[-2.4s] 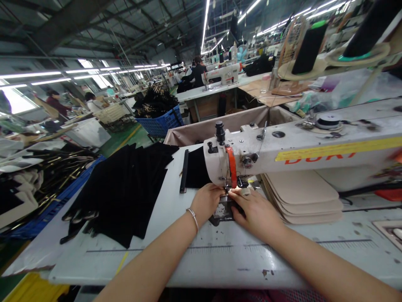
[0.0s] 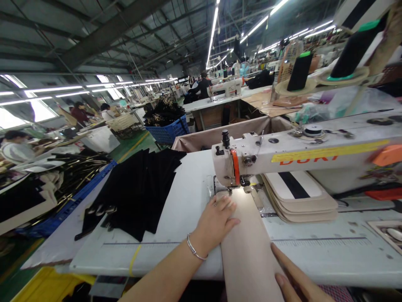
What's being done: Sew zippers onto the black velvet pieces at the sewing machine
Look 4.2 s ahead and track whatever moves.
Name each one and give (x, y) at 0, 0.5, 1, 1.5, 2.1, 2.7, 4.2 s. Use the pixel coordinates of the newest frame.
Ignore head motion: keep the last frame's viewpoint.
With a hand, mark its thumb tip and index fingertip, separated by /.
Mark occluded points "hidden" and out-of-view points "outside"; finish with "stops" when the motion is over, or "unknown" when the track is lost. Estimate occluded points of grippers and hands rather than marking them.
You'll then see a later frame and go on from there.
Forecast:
beige rounded panel: (250, 247) (247, 245) (236, 232) (236, 231) (249, 236) (257, 248) (258, 246)
black velvet piece with zipper: (135, 195) (135, 195) (139, 188) (141, 196) (216, 252) (221, 258) (219, 249)
left hand: (239, 223)/(238, 207) (237, 215)/(238, 204) (154, 201)/(156, 182) (129, 194)/(135, 186) (202, 207)/(201, 201) (223, 207)/(223, 204) (229, 197)/(231, 196)

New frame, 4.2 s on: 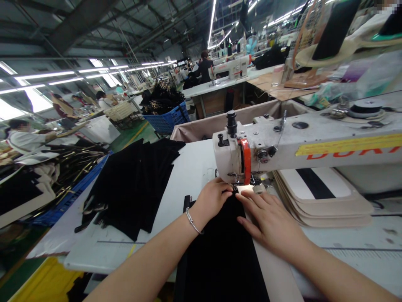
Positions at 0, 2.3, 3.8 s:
beige rounded panel: (270, 260) (256, 220) (246, 191)
black velvet piece with zipper: (221, 252) (211, 208) (203, 166)
left hand: (232, 194)/(235, 193) (241, 268)/(253, 263) (230, 195)/(236, 193)
right hand: (243, 219)/(238, 197) (269, 273)/(252, 258) (243, 212)/(238, 195)

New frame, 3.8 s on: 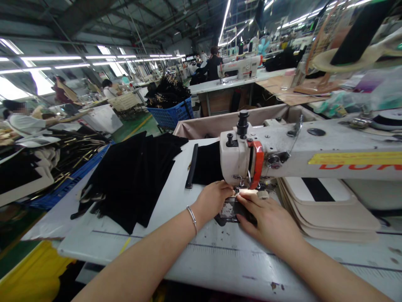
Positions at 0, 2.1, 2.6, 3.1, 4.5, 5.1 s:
beige rounded panel with black stripe: (318, 190) (265, 277) (258, 262) (246, 255) (256, 267) (274, 274)
black velvet piece with zipper: hidden (118, 190) (118, 190) (118, 190) (200, 248) (219, 259)
left hand: (230, 197)/(236, 195) (245, 240)/(250, 222) (244, 226)/(248, 208) (190, 200)/(203, 186) (202, 202)/(204, 189) (229, 201)/(230, 203)

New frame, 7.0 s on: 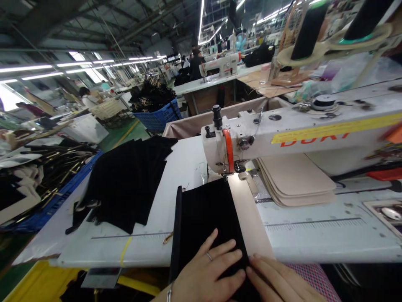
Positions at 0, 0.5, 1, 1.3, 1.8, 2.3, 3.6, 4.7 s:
beige rounded panel with black stripe: (250, 222) (249, 221) (243, 205) (240, 195) (241, 195) (241, 196) (236, 183) (234, 179)
black velvet piece with zipper: (207, 226) (210, 229) (204, 201) (203, 191) (204, 191) (204, 192) (197, 167) (195, 157)
left hand: (236, 288)/(245, 277) (234, 230)/(239, 209) (234, 254)/(240, 244) (228, 236)/(233, 234) (229, 233)/(236, 229) (229, 233)/(236, 230) (222, 196)/(228, 195) (218, 181)/(224, 182)

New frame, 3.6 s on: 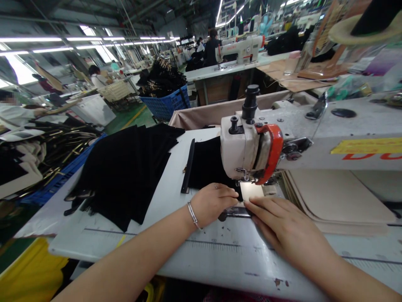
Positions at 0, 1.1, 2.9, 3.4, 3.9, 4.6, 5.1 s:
beige rounded panel with black stripe: (251, 191) (248, 185) hidden hidden (215, 161) (217, 157) hidden
black velvet piece with zipper: (205, 165) (203, 153) hidden hidden (198, 141) (198, 142) hidden
metal thread snips: hidden hidden hidden hidden (268, 240) (216, 186) hidden
left hand: (233, 205)/(239, 203) (228, 185)/(235, 186) unknown
right hand: (258, 221)/(247, 205) (250, 204)/(243, 186) (351, 216)/(341, 200) unknown

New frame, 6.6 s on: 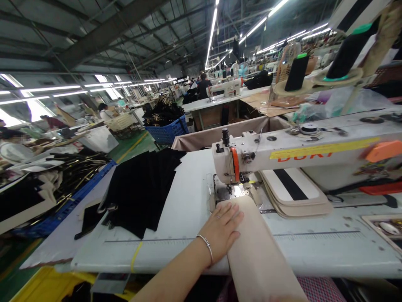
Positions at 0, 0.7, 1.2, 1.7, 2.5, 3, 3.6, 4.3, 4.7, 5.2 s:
beige rounded panel: (258, 250) (245, 239) (243, 236) (237, 228) (248, 242) (255, 245) (259, 248) (261, 252) (262, 252) (253, 223)
black velvet piece with zipper: (135, 193) (135, 193) (135, 193) (139, 193) (202, 222) (212, 243) (219, 240) (221, 244) (220, 244) (215, 229)
left hand: (239, 236)/(246, 217) (237, 212)/(237, 198) (234, 212)/(235, 199) (149, 199)/(152, 188) (205, 240)/(211, 229) (220, 204)/(221, 195) (226, 194)/(226, 194) (230, 207)/(233, 200) (227, 206)/(232, 198) (238, 290)/(247, 281)

